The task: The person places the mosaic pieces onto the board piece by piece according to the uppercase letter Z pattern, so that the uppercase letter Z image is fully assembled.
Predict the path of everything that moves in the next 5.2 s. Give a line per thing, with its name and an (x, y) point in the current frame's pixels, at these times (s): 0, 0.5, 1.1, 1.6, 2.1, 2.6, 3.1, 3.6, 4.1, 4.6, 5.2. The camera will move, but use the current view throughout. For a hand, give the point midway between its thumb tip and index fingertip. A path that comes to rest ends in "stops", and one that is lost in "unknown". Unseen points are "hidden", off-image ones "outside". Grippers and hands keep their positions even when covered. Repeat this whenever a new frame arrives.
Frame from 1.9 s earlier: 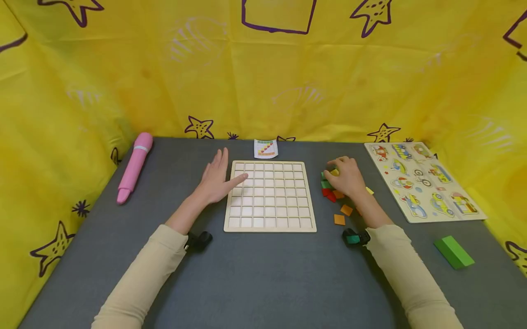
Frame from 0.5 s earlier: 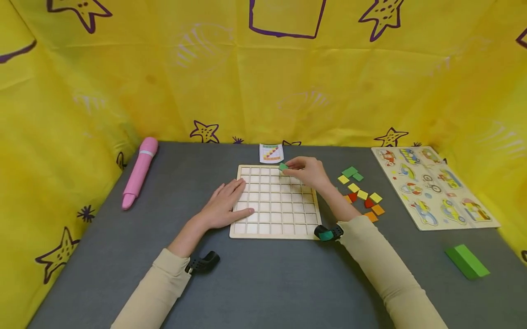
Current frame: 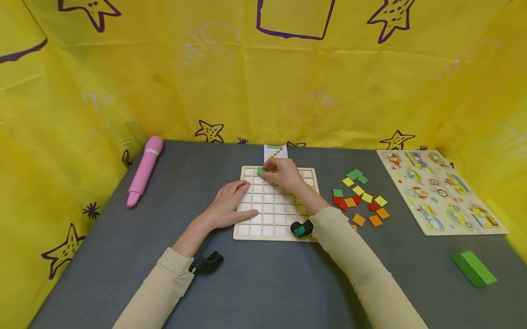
green square tile: (338, 193) (338, 193) (338, 193) (338, 193) (338, 193) (338, 192) (334, 188) (288, 175) (268, 172) stops
right hand: (258, 172) (255, 173) (257, 171) (278, 168) (334, 191) (337, 191) (331, 188) (288, 178) (267, 174) (274, 171) (347, 174)

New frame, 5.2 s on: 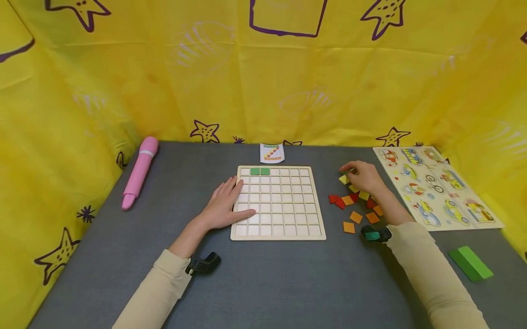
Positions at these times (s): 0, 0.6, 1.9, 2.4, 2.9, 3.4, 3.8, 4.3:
green square tile: (345, 172) (343, 171) (274, 171) stops
green square tile: (354, 170) (354, 170) (354, 170) (354, 170) (353, 171) (352, 171) (348, 169) (315, 167)
right hand: (343, 173) (343, 172) (273, 174) (281, 171) (329, 171) (349, 170) (346, 168) (315, 166)

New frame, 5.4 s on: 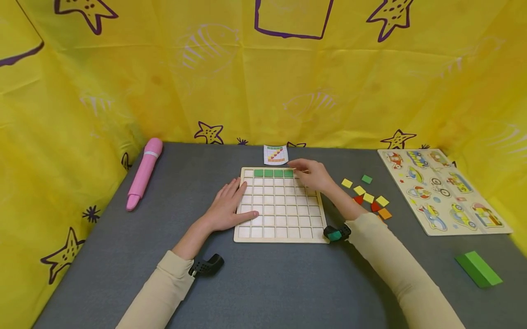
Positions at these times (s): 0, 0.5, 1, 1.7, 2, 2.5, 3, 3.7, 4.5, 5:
green square tile: (366, 179) (367, 179) (367, 178) (351, 174) (328, 172) (301, 174) stops
red quarter-circle tile: (337, 201) (337, 201) (337, 201) (337, 201) (337, 201) hidden hidden (337, 200) (332, 194) (326, 188)
right hand: (290, 169) (333, 172) (362, 177) (350, 173) (326, 173) (299, 175) (300, 173) (332, 200) (330, 195) (323, 189)

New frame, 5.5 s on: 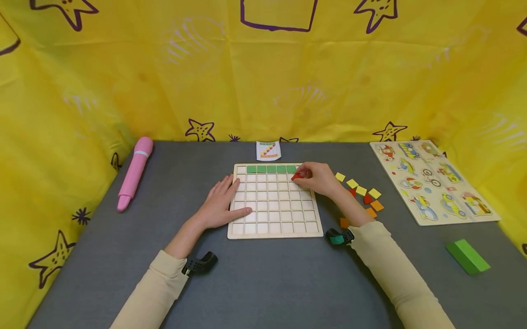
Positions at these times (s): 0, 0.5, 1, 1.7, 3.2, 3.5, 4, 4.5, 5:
yellow square tile: (340, 176) (340, 176) (340, 176) (339, 176) (285, 177) stops
right hand: (293, 179) (289, 175) (297, 175) (340, 178) (287, 180) (283, 180) (283, 180) (308, 185) (331, 197)

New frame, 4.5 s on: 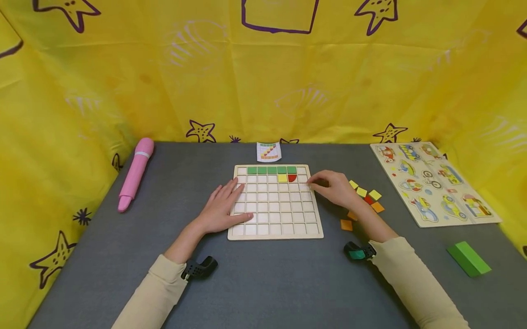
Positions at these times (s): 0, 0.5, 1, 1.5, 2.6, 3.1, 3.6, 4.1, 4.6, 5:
red quarter-circle tile: hidden hidden (334, 200) (331, 202) (292, 186) (283, 186) stops
right hand: (308, 186) (331, 198) (332, 203) (328, 205) (287, 191) (280, 188) (281, 186) (306, 187) (345, 186) (341, 184)

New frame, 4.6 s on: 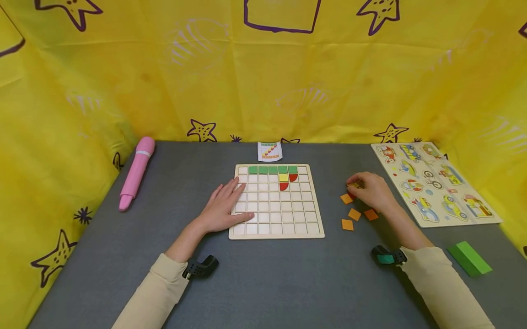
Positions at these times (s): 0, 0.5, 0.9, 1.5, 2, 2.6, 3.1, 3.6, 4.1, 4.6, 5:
yellow square tile: (349, 184) (346, 183) (339, 184) (331, 185) (297, 184) (275, 187) stops
right hand: (346, 186) (342, 184) (336, 185) (329, 186) (296, 187) (274, 190) (275, 190) (305, 191) (343, 196) (349, 196) (348, 194)

